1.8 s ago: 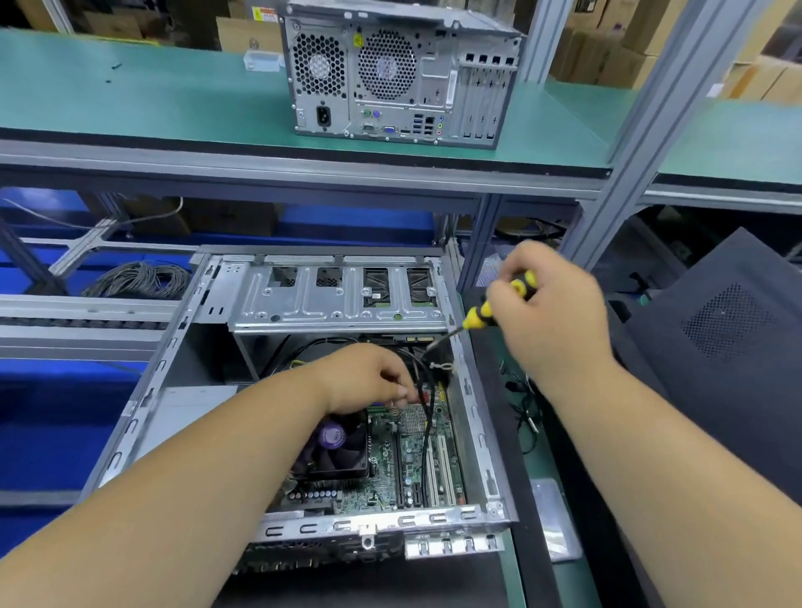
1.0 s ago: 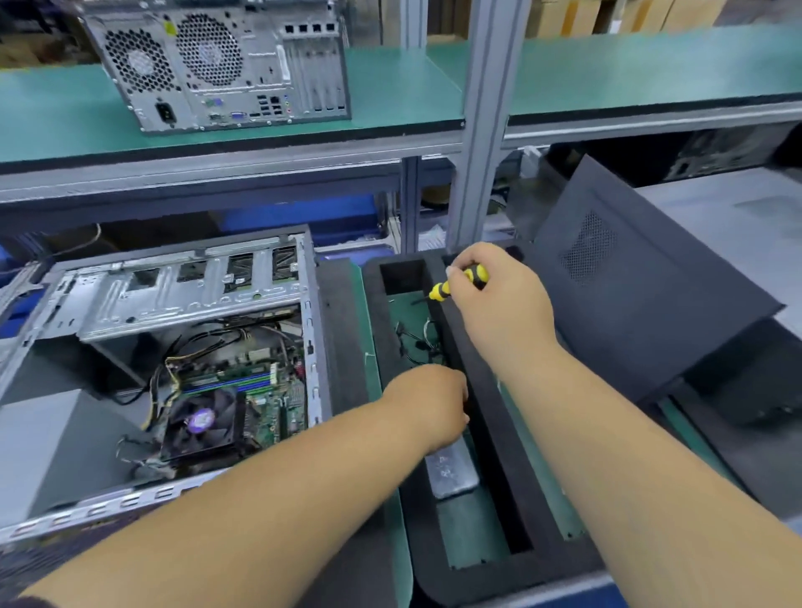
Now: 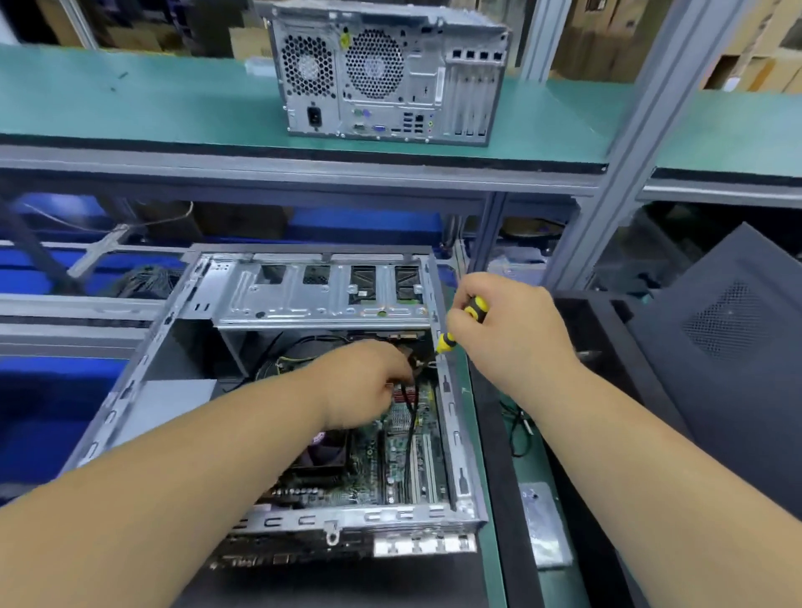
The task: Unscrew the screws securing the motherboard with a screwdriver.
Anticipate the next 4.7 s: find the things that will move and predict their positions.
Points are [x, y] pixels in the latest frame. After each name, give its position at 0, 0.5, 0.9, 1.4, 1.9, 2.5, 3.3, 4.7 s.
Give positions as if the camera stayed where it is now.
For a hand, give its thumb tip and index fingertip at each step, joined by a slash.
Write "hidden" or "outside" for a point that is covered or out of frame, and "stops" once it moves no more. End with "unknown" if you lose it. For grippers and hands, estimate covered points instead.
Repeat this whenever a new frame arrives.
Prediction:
yellow and black screwdriver: [452, 337] [414, 351] [413, 381] [420, 383] [411, 390] [411, 387] [404, 382] [413, 382]
left hand: [386, 387]/[412, 380] [393, 385]/[391, 371] [371, 392]/[379, 389] [377, 402]/[385, 399] [375, 401]/[387, 398] [374, 401]/[387, 402] stops
right hand: [455, 311]/[463, 322] [404, 328]/[414, 332] [411, 367]/[410, 365] [423, 361]/[422, 364] [426, 371]/[433, 382] [429, 365]/[432, 377] [396, 379]/[402, 360] [388, 367]/[400, 353]

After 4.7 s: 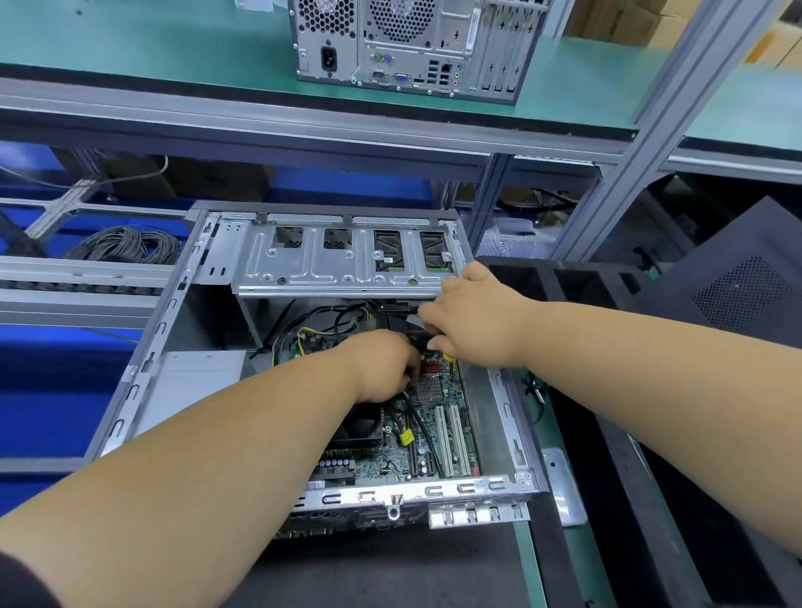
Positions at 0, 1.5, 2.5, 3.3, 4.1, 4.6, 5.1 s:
yellow and black screwdriver: [449, 353] [441, 348] [444, 346] [446, 344] [443, 340] [442, 342] [455, 337]
right hand: [423, 338]/[434, 324] [412, 348]/[430, 327] [425, 342]/[433, 320] [419, 340]/[437, 322] [417, 352]/[435, 325] [434, 343]/[428, 325] [441, 320]/[450, 315]

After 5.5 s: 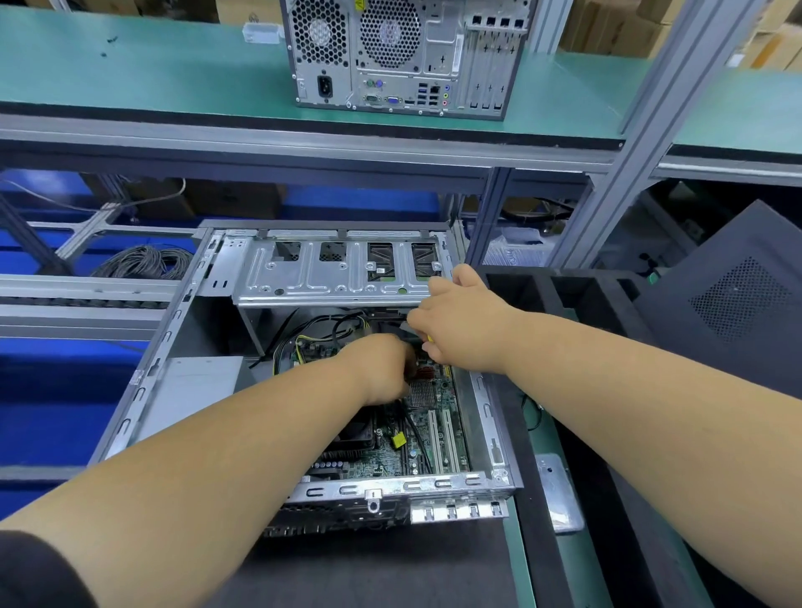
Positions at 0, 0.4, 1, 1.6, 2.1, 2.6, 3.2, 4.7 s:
yellow and black screwdriver: [432, 343] [432, 350] [437, 346] [492, 283] [656, 316] [613, 314] [434, 402] [420, 451]
left hand: [408, 386]/[407, 372] [407, 386]/[405, 372] [410, 388]/[411, 375] [429, 337]/[429, 343] [611, 443]/[612, 435] [564, 381]/[566, 379] [374, 406]/[380, 367] [366, 451]/[369, 370]
right hand: [420, 338]/[425, 331] [418, 340]/[427, 333] [424, 330]/[432, 326] [497, 243]/[504, 252] [688, 289]/[674, 297] [644, 292]/[634, 309] [405, 383]/[431, 379] [407, 445]/[398, 440]

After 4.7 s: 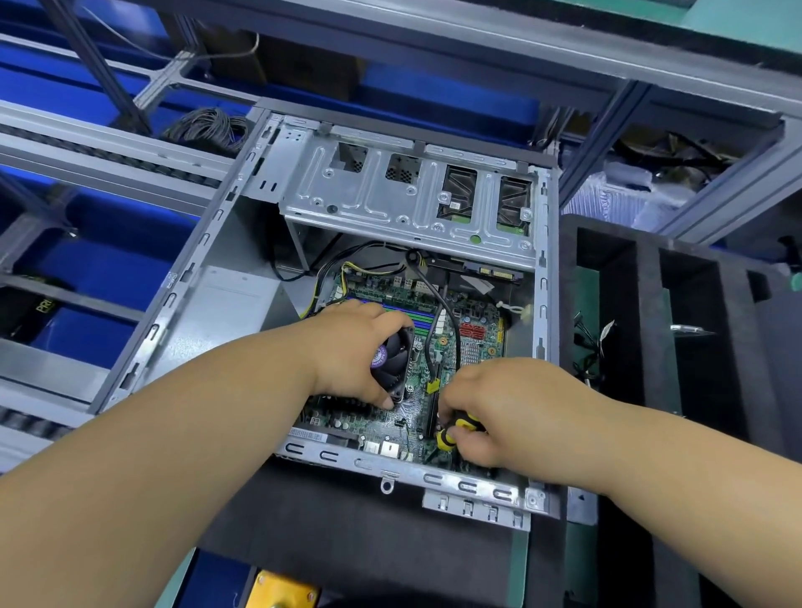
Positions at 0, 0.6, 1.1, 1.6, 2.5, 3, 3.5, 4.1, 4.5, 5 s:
yellow and black screwdriver: [451, 435] [454, 438] [454, 438] [445, 441] [438, 442] [434, 449] [446, 448] [433, 445] [436, 435] [434, 420]
right hand: [439, 428]/[430, 414] [437, 433]/[431, 417] [440, 433]/[439, 415] [433, 438]/[442, 410] [424, 440]/[439, 413] [433, 461]/[433, 431] [428, 463]/[431, 437] [419, 435]/[434, 415] [415, 414]/[430, 403] [409, 416]/[418, 403]

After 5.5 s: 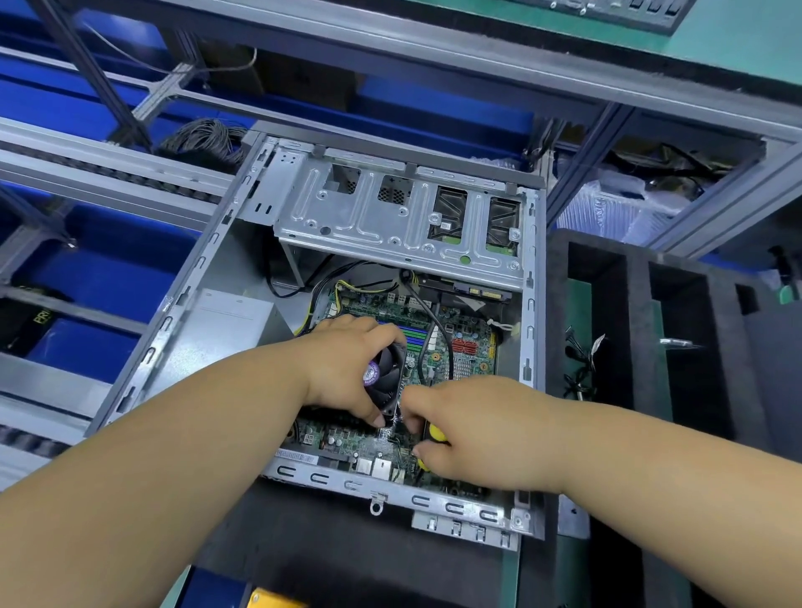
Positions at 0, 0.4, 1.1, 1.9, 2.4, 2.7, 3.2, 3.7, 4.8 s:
right hand: [408, 445]/[411, 427] [406, 445]/[413, 428] [416, 443]/[411, 431] [411, 440]/[401, 422] [405, 437]/[409, 429] [421, 444]/[403, 428] [413, 447]/[410, 431] [398, 432]/[412, 417] [402, 439]/[409, 423]

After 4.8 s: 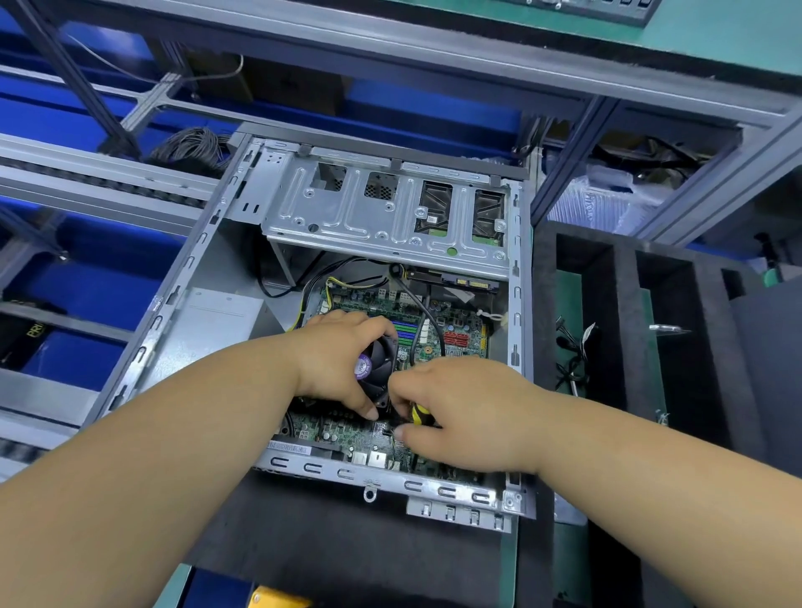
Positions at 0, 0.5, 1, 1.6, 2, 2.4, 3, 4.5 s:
yellow and black screwdriver: [419, 422] [417, 432] [423, 420] [426, 417] [427, 418] [424, 439] stops
right hand: [394, 428]/[401, 412] [392, 422]/[408, 417] [402, 422]/[408, 407] [409, 423]/[409, 411] [409, 422]/[411, 407] [417, 438]/[415, 418] [433, 435]/[415, 416] [414, 434]/[412, 419]

